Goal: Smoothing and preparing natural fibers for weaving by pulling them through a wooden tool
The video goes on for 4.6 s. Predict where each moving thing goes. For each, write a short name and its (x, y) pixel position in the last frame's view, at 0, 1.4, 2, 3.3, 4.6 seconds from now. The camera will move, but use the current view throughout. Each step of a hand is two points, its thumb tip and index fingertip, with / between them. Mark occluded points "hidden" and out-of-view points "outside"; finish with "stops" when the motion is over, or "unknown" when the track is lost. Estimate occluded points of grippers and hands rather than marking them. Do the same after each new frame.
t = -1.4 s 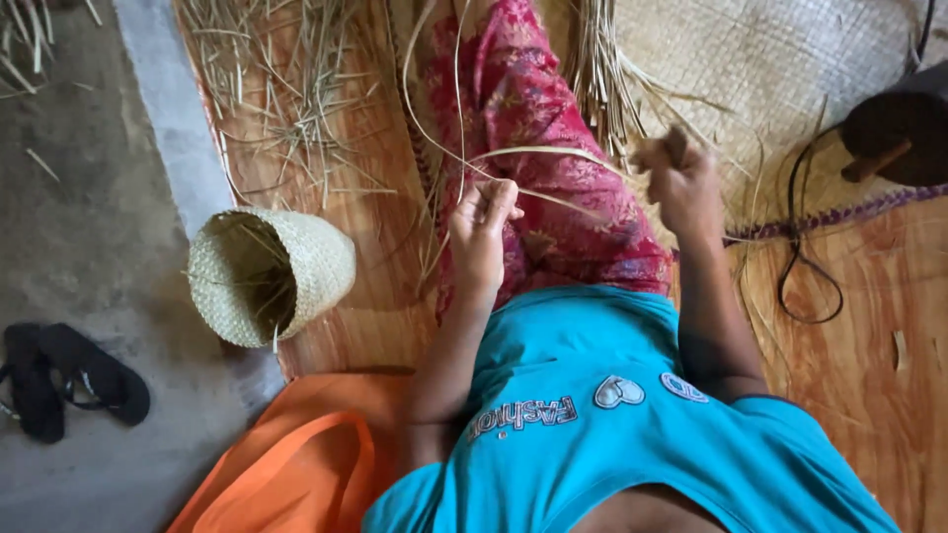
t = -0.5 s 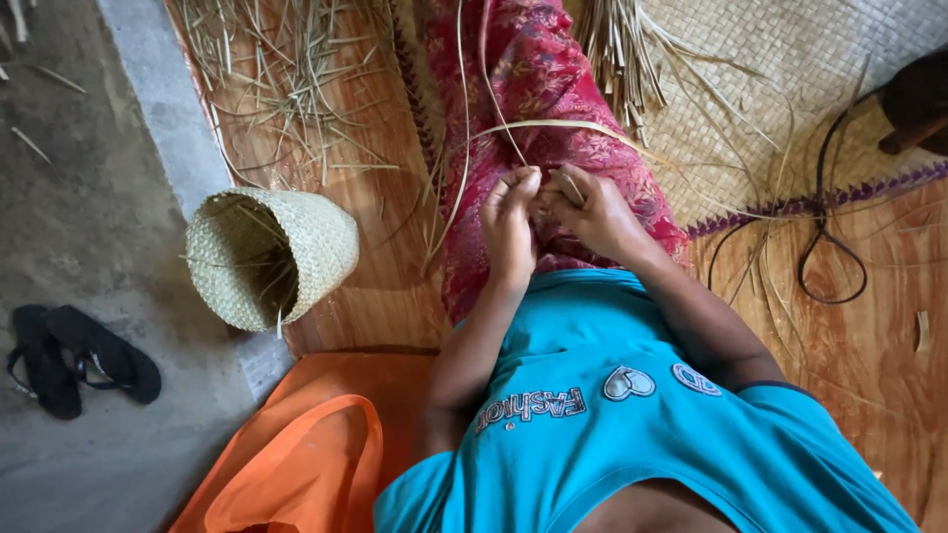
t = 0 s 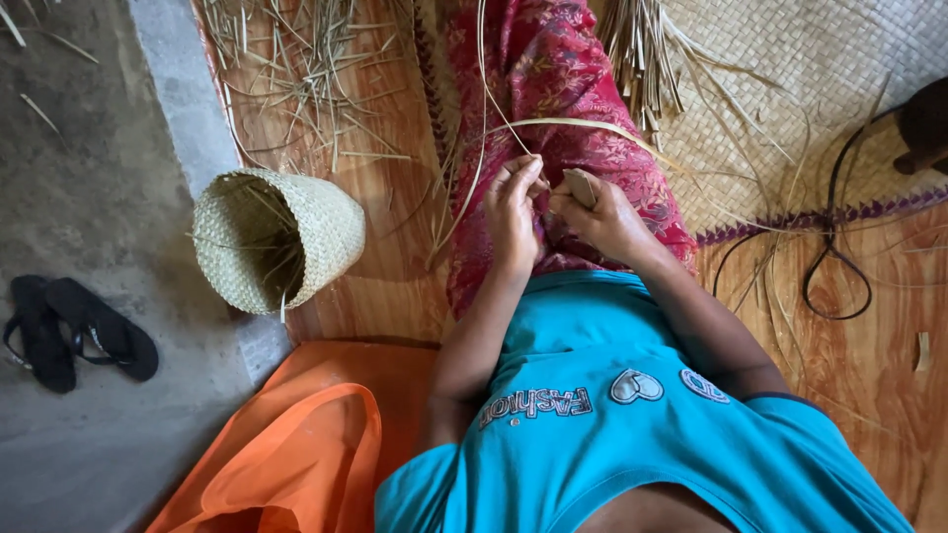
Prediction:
flat wooden scraping tool: (581, 191) (600, 179) (703, 119) (623, 212) (607, 214)
thin pale fiber strip: (523, 148) (548, 150) (578, 179) (590, 184) (577, 189)
left hand: (539, 164)/(539, 159) (555, 165)/(556, 159) (574, 197)/(578, 188) (590, 206)/(580, 196) (592, 218)/(591, 225)
right hand: (558, 210)/(552, 207) (569, 187)/(574, 187) (674, 101)/(675, 108) (592, 202)/(593, 206) (578, 200)/(585, 207)

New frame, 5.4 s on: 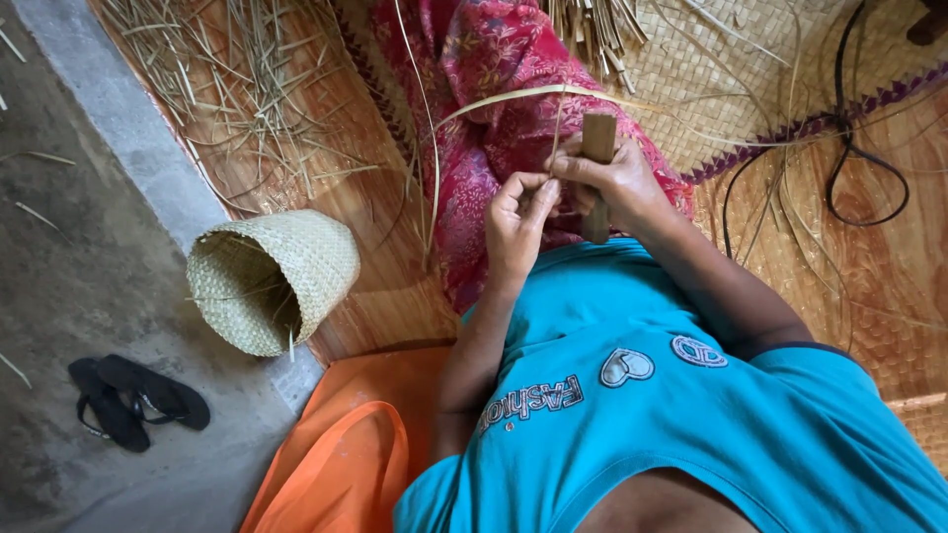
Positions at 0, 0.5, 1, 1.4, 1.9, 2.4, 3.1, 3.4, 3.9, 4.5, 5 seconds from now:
flat wooden scraping tool: (595, 175) (593, 181) (587, 182) (587, 180) (588, 182) (585, 185) (580, 184) (586, 171) (582, 164) (587, 164) (576, 188)
left hand: (557, 186)/(556, 184) (550, 186)/(553, 188) (558, 190)/(560, 190) (561, 195)/(562, 198) (547, 183)/(553, 182) (544, 182)/(552, 191) (554, 196)/(558, 205) (567, 214)/(568, 224) (562, 236)/(562, 242) (545, 191)/(544, 193) (533, 188)/(533, 187)
right hand: (557, 163)/(567, 158) (553, 170)/(563, 161) (554, 171)/(556, 166) (551, 164)/(556, 166) (550, 162)/(553, 166) (547, 169)/(554, 172) (548, 165)/(555, 171) (555, 147)/(565, 163) (551, 136)/(556, 148) (557, 133)/(561, 149) (535, 175)/(539, 170)

